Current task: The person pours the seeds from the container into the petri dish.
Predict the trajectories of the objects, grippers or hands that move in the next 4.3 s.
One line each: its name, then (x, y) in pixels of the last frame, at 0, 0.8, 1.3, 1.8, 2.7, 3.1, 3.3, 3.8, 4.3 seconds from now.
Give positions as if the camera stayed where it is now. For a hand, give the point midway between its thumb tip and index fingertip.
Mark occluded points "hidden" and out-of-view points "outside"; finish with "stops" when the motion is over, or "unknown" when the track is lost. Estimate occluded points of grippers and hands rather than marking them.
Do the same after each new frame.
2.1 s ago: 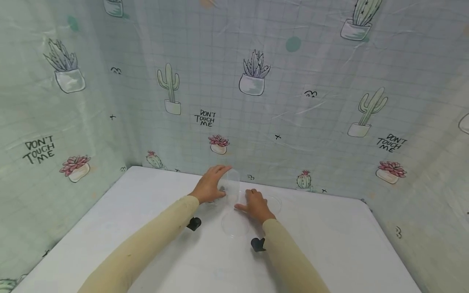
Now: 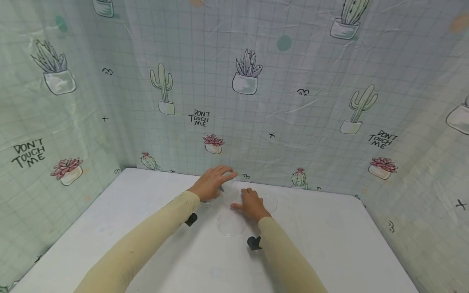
clear plastic seed container: (229, 186) (230, 187) (231, 185) (230, 185) (224, 182) (222, 180) (220, 180) (215, 182) (209, 183)
left hand: (227, 184) (231, 185) (232, 182) (231, 182) (221, 179) (218, 178) (216, 178) (211, 179) (203, 181)

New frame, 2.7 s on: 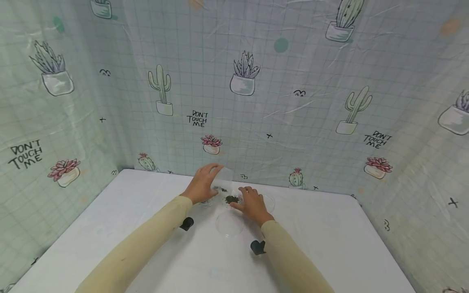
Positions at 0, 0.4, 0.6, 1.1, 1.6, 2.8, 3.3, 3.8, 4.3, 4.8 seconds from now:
clear plastic seed container: (222, 182) (220, 180) (218, 180) (214, 182) (207, 184) (192, 187) (185, 190) (180, 194) stops
clear petri dish lid: (229, 223) (229, 223) (229, 223) (229, 223) (229, 223) (229, 223) (230, 223) (229, 223) (228, 222) (228, 213)
left hand: (219, 180) (216, 178) (215, 179) (209, 179) (202, 182) (187, 186) (181, 188) (175, 192) (172, 195) (175, 190)
right hand: (233, 197) (231, 199) (232, 199) (232, 202) (231, 206) (224, 220) (224, 223) (224, 227) (224, 224) (223, 215)

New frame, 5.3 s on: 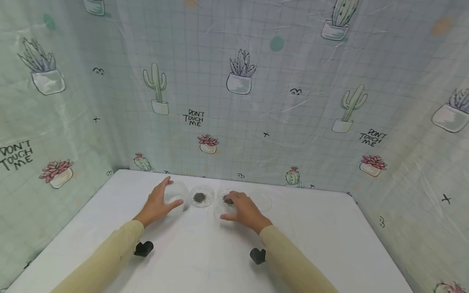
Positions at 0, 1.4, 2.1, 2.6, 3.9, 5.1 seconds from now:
clear petri dish lid: (226, 207) (228, 199) stops
right hand: (222, 208) (224, 203) (223, 199) (223, 197) (225, 196) (244, 195)

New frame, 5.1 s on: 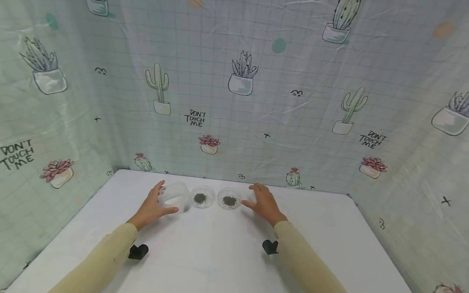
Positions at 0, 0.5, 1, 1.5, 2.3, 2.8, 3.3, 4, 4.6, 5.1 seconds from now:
clear plastic seed container: (174, 198) (175, 197) (175, 197) (175, 197) (175, 196) (175, 195) (175, 192) (179, 188) (184, 187) (189, 185)
right hand: (244, 196) (249, 197) (252, 199) (254, 199) (259, 202) stops

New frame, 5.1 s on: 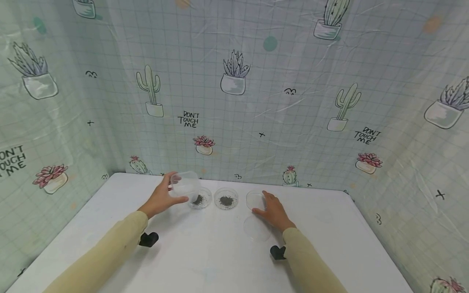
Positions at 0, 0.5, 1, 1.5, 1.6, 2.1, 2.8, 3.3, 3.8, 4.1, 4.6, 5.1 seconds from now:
clear plastic seed container: (185, 186) (191, 185) (197, 184) (202, 184) (203, 184) (210, 183) (216, 182) (221, 182) (226, 183) (230, 183) (234, 184) (237, 185)
left hand: (180, 185) (188, 184) (193, 183) (198, 182) (199, 182) (205, 182) (212, 181) (216, 181) (222, 181) (226, 181) (230, 182) (234, 182)

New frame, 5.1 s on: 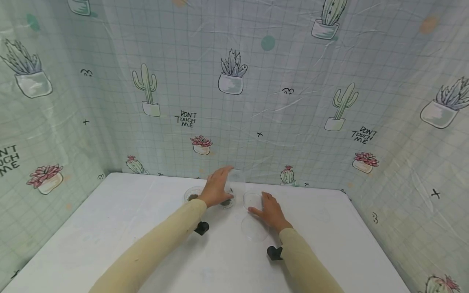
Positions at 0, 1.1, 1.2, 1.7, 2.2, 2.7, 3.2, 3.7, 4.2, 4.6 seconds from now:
clear plastic seed container: (234, 185) (241, 187) (241, 187) (245, 188) (248, 189) (249, 189) (250, 188) (247, 185) (240, 186) (235, 188)
left hand: (232, 182) (243, 186) (244, 187) (246, 186) (251, 188) (255, 188) (255, 187) (250, 184) (243, 183) (239, 185)

